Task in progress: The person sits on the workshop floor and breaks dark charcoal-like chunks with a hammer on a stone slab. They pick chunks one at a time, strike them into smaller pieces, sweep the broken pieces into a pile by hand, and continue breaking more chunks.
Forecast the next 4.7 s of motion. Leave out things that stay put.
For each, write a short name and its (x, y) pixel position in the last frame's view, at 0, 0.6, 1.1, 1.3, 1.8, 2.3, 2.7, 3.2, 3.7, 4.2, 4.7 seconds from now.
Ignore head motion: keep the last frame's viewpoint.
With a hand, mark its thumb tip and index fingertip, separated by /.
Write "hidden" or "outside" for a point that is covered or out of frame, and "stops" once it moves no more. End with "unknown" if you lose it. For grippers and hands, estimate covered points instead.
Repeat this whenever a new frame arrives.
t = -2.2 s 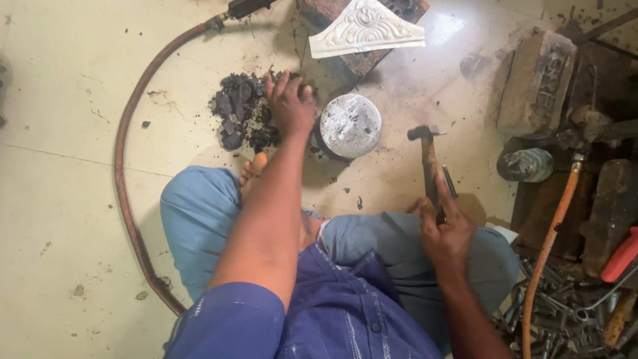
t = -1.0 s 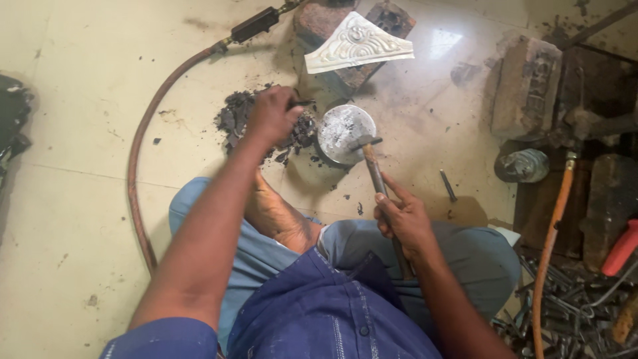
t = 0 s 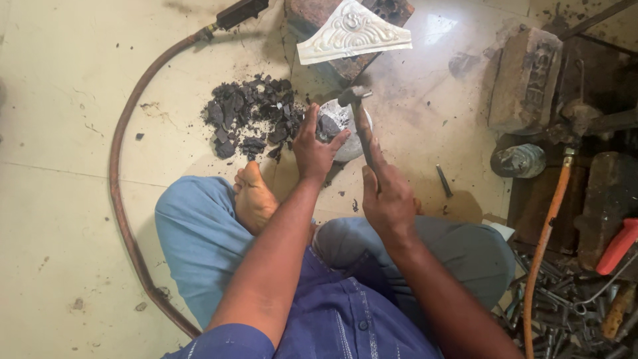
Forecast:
wooden-handled hammer: (367, 142) (368, 147) (362, 145) (350, 156) (356, 161) (380, 146) (406, 168) (388, 179) (387, 181) (389, 171) (365, 153)
left hand: (347, 132)/(315, 104) (348, 131)/(316, 105) (347, 131)/(321, 104) (346, 128)/(320, 102) (345, 126)/(322, 103) (352, 127)/(325, 94) (338, 93)/(324, 83) (231, 96)/(225, 77) (251, 93)/(256, 80) (337, 144)/(324, 105) (355, 135)/(330, 105)
right hand: (363, 171)/(365, 137) (363, 177)/(365, 143) (364, 176)/(366, 143) (355, 178)/(357, 147) (359, 176)/(360, 144) (379, 176)/(385, 144) (403, 189)/(415, 161) (387, 189)/(392, 163) (384, 191)/(389, 165) (382, 186)/(391, 158) (366, 180)/(371, 148)

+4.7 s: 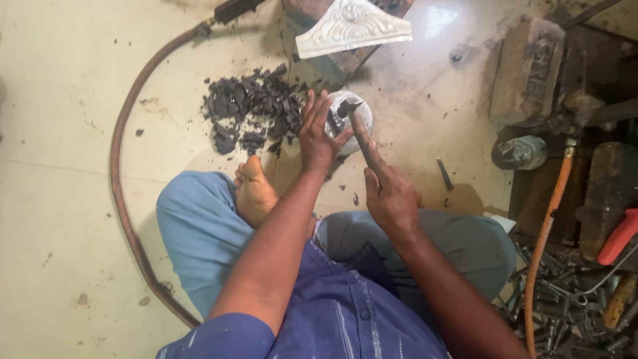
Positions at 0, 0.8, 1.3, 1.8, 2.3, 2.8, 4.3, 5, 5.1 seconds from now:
wooden-handled hammer: (365, 147) (357, 146) (359, 144) (373, 154) (365, 160) (368, 158) (388, 167) (365, 149) (359, 152)
dark charcoal chunk: hidden hidden hidden hidden hidden hidden (263, 81) (329, 121) (329, 122)
left hand: (355, 129)/(329, 99) (352, 128)/(322, 92) (351, 130)/(314, 88) (358, 134)/(343, 106) (359, 129)/(341, 103) (357, 126)/(339, 96) (273, 93)/(266, 80) (349, 131)/(335, 103) (346, 129)/(335, 103)
right hand: (367, 174)/(371, 142) (361, 166)/(363, 134) (363, 167)/(366, 136) (372, 172)/(378, 144) (367, 183)/(369, 154) (370, 178)/(374, 148) (384, 187)/(393, 158) (365, 172)/(370, 141) (362, 174)/(366, 142)

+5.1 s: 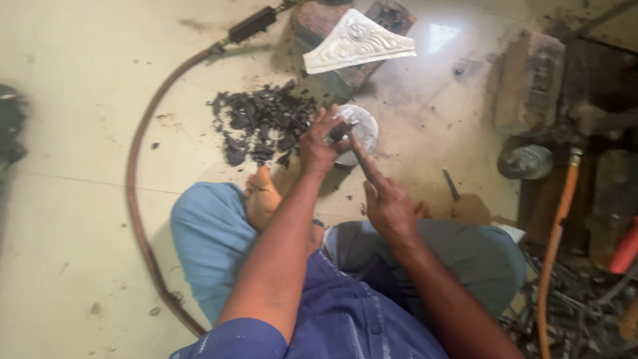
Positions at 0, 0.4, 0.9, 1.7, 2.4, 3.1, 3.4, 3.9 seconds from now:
wooden-handled hammer: (366, 163) (373, 164) (370, 163) (393, 165) (375, 190) (383, 174) (387, 162) (373, 163)
dark charcoal chunk: (235, 156) (235, 156) (235, 156) (235, 156) (237, 153) (340, 139) stops
left hand: (353, 141)/(342, 116) (354, 140)/(344, 115) (353, 141)/(342, 114) (340, 118)/(332, 101) (244, 161)/(235, 127) (341, 142)/(337, 123) (360, 143)/(340, 110) (361, 139)/(344, 111)
right hand: (369, 184)/(373, 153) (368, 188)/(371, 157) (368, 187)/(369, 157) (390, 187)/(399, 158) (375, 189)/(373, 171) (379, 190)/(388, 164) (382, 183)/(388, 152) (373, 189)/(373, 161)

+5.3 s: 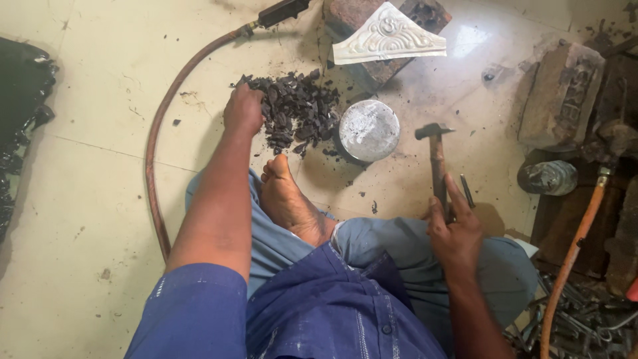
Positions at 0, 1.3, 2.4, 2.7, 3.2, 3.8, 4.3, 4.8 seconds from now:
wooden-handled hammer: (440, 177) (386, 166) (405, 161) (437, 175) (417, 174) (400, 167) (385, 161) (386, 160)
left hand: (258, 112)/(259, 98) (382, 132)/(362, 97) (374, 121)/(363, 97) (315, 88)/(311, 80) (305, 118)/(299, 106) (372, 138)/(357, 100) (379, 130)/(361, 98) (380, 129)/(361, 100)
right hand: (432, 201)/(448, 175) (383, 189)/(386, 163) (400, 184)/(410, 159) (430, 196)/(445, 170) (412, 193)/(425, 168) (396, 185)/(405, 159) (389, 183)/(393, 155) (390, 185)/(392, 158)

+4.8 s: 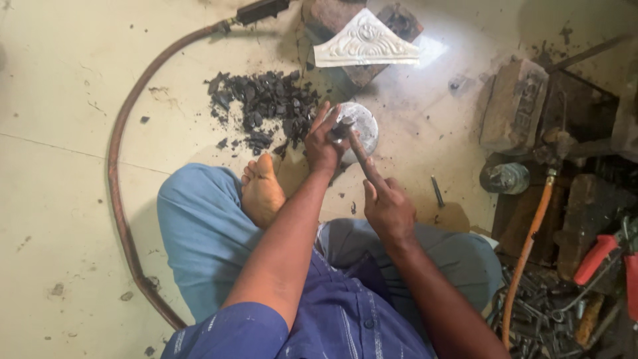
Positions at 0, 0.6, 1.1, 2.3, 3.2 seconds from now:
wooden-handled hammer: (365, 162) (364, 160) (365, 160) (442, 190) (449, 192)
left hand: (357, 131)/(340, 103) (356, 132)/(340, 101) (356, 130)/(339, 100) (341, 118)/(327, 82) (211, 116)/(198, 91)
right hand: (368, 186)/(370, 159) (368, 187)/(369, 161) (366, 187)/(369, 161) (435, 212)/(450, 189) (435, 190)/(435, 187)

